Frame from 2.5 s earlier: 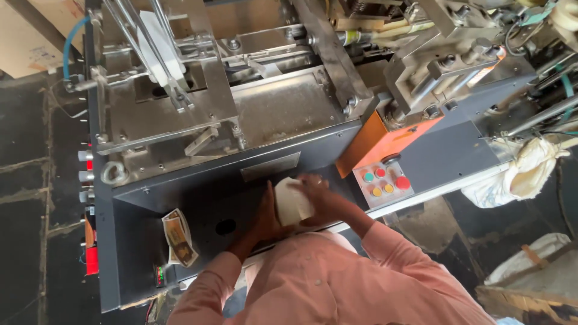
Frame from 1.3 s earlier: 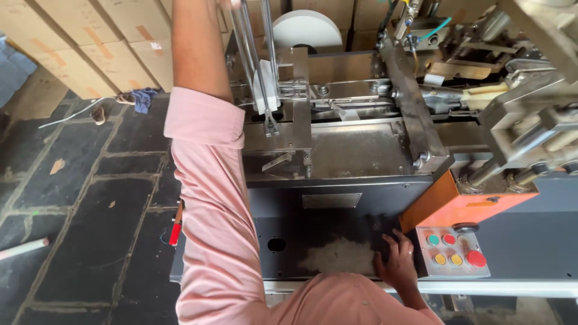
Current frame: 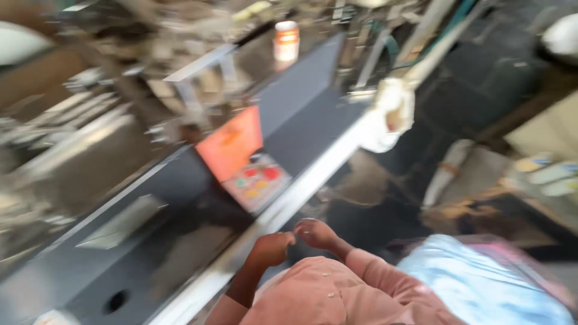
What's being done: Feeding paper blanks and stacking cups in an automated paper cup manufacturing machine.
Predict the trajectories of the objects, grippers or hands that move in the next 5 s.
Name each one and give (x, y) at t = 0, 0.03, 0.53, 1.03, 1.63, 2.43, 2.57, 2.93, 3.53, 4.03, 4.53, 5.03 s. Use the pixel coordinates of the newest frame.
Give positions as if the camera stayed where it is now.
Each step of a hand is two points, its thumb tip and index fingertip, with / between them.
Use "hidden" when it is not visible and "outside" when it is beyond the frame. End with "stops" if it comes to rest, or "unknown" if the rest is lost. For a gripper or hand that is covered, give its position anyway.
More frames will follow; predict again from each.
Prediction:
clear plastic sleeve with red print: hidden hidden hidden hidden hidden hidden hidden (368, 92) (356, 126) (341, 166) (342, 186) (334, 157)
left hand: (286, 245)/(293, 241) (287, 243)/(294, 238) (351, 174)/(358, 170) (357, 108)/(358, 104) (373, 121)/(359, 128) (370, 81)/(365, 88) (364, 82)/(359, 86) (368, 99)/(368, 94) (376, 131)/(362, 128) (343, 198)/(340, 200) (333, 190)/(330, 186) (351, 165)/(345, 167)
right hand: (303, 235)/(299, 229) (313, 228)/(308, 222) (359, 205)/(356, 202) (372, 104)/(371, 104) (369, 104)/(369, 108) (370, 86)/(366, 86) (376, 82)/(369, 75) (368, 88)/(360, 85) (383, 106)/(370, 110) (333, 129)/(332, 132) (345, 193)/(340, 196) (321, 138)/(313, 139)

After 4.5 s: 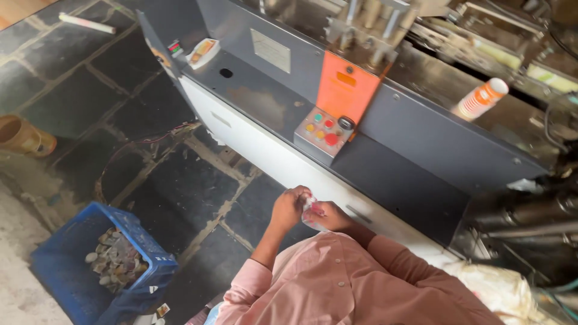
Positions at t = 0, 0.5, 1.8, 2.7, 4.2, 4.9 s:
clear plastic sleeve with red print: (312, 211) (330, 194) (306, 219) (310, 216) (310, 230) (350, 210)
left hand: (302, 198)/(306, 195) (328, 217)/(329, 213) (300, 206)/(299, 205) (311, 215)/(307, 212) (332, 197)/(334, 191) (362, 223)/(366, 201)
right hand: (308, 217)/(307, 214) (341, 175)/(339, 166) (314, 216)/(314, 201) (314, 211)/(312, 206) (319, 222)/(320, 218) outside

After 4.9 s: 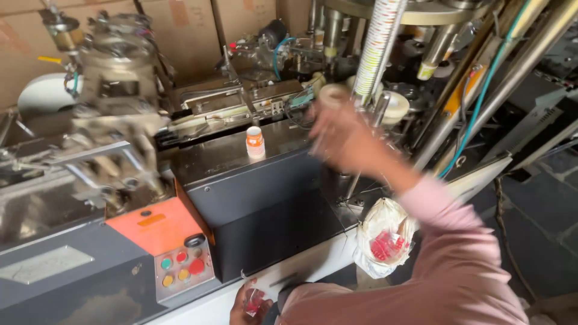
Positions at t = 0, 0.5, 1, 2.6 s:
clear plastic sleeve with red print: (253, 302) (233, 287) (216, 289) outside
stack of green-white paper cups: (379, 41) (308, 47) (239, 53) (199, 275)
left hand: (271, 300)/(257, 280) (248, 290)/(235, 272) (231, 279)/(223, 273) (227, 317)/(208, 309)

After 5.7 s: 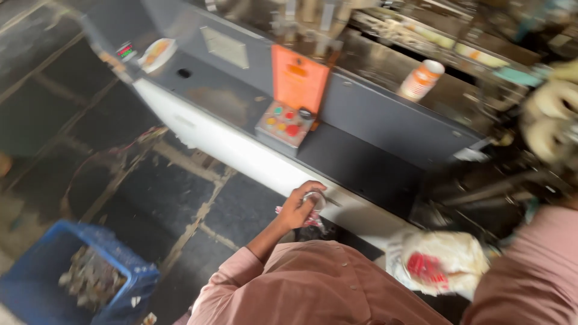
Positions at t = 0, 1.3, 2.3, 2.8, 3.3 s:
clear plastic sleeve with red print: (307, 216) (328, 230) (319, 220) (300, 209) (296, 218)
stack of green-white paper cups: (313, 201) (333, 212) (320, 205) (301, 197) (297, 207)
stack of green-white paper cups: hidden (574, 84) outside outside outside
left hand: (315, 197)/(322, 192) (336, 212)/(346, 201) (320, 203)/(333, 191) (301, 191)/(313, 183) (293, 198)/(305, 189)

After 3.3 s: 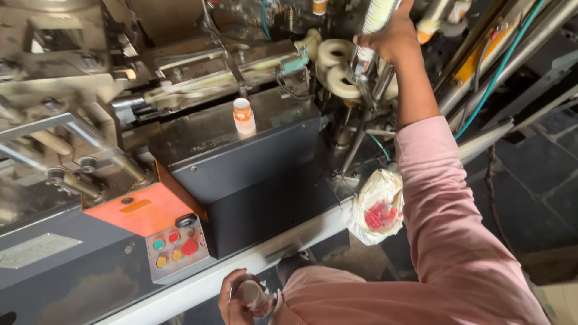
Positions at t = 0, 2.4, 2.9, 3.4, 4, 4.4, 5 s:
clear plastic sleeve with red print: (259, 302) outside outside outside outside outside (136, 250)
stack of green-white paper cups: (251, 293) (221, 324) outside outside hidden hidden hidden
stack of green-white paper cups: (377, 18) hidden hidden (165, 171) (200, 282) (212, 284) (143, 257)
left hand: (240, 291)/(243, 271) outside/(212, 304) outside/(208, 309) outside/(183, 324) outside/(188, 317) (174, 306)/(188, 286) (148, 258)/(110, 270)

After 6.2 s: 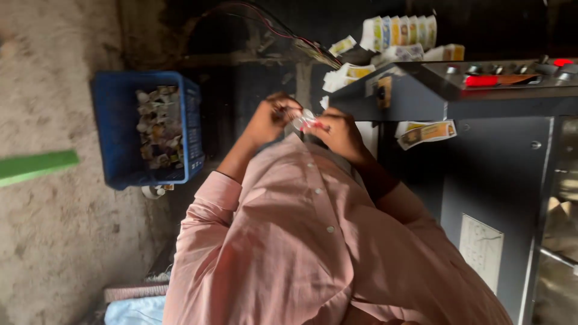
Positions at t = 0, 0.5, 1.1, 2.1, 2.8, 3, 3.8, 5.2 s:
clear plastic sleeve with red print: (307, 122) (301, 76) (282, 38) (307, 46) (309, 29) (308, 32) (293, 53) (292, 34)
stack of green-white paper cups: (303, 120) (302, 74) (288, 47) (307, 42) (298, 30) (300, 32) (295, 49) hidden
left hand: (302, 115)/(302, 112) (289, 71)/(287, 68) (309, 60)/(308, 72) (298, 52)/(298, 50) (301, 44)/(306, 28) (293, 33)/(303, 19) (263, 66)/(269, 64) (290, 33)/(287, 38)
right hand: (307, 130)/(316, 125) (318, 78)/(316, 78) (321, 72)/(322, 79) (315, 44)/(316, 54) (325, 30)/(321, 36) (316, 35)/(316, 37) (315, 35)/(315, 27) (291, 35)/(291, 25)

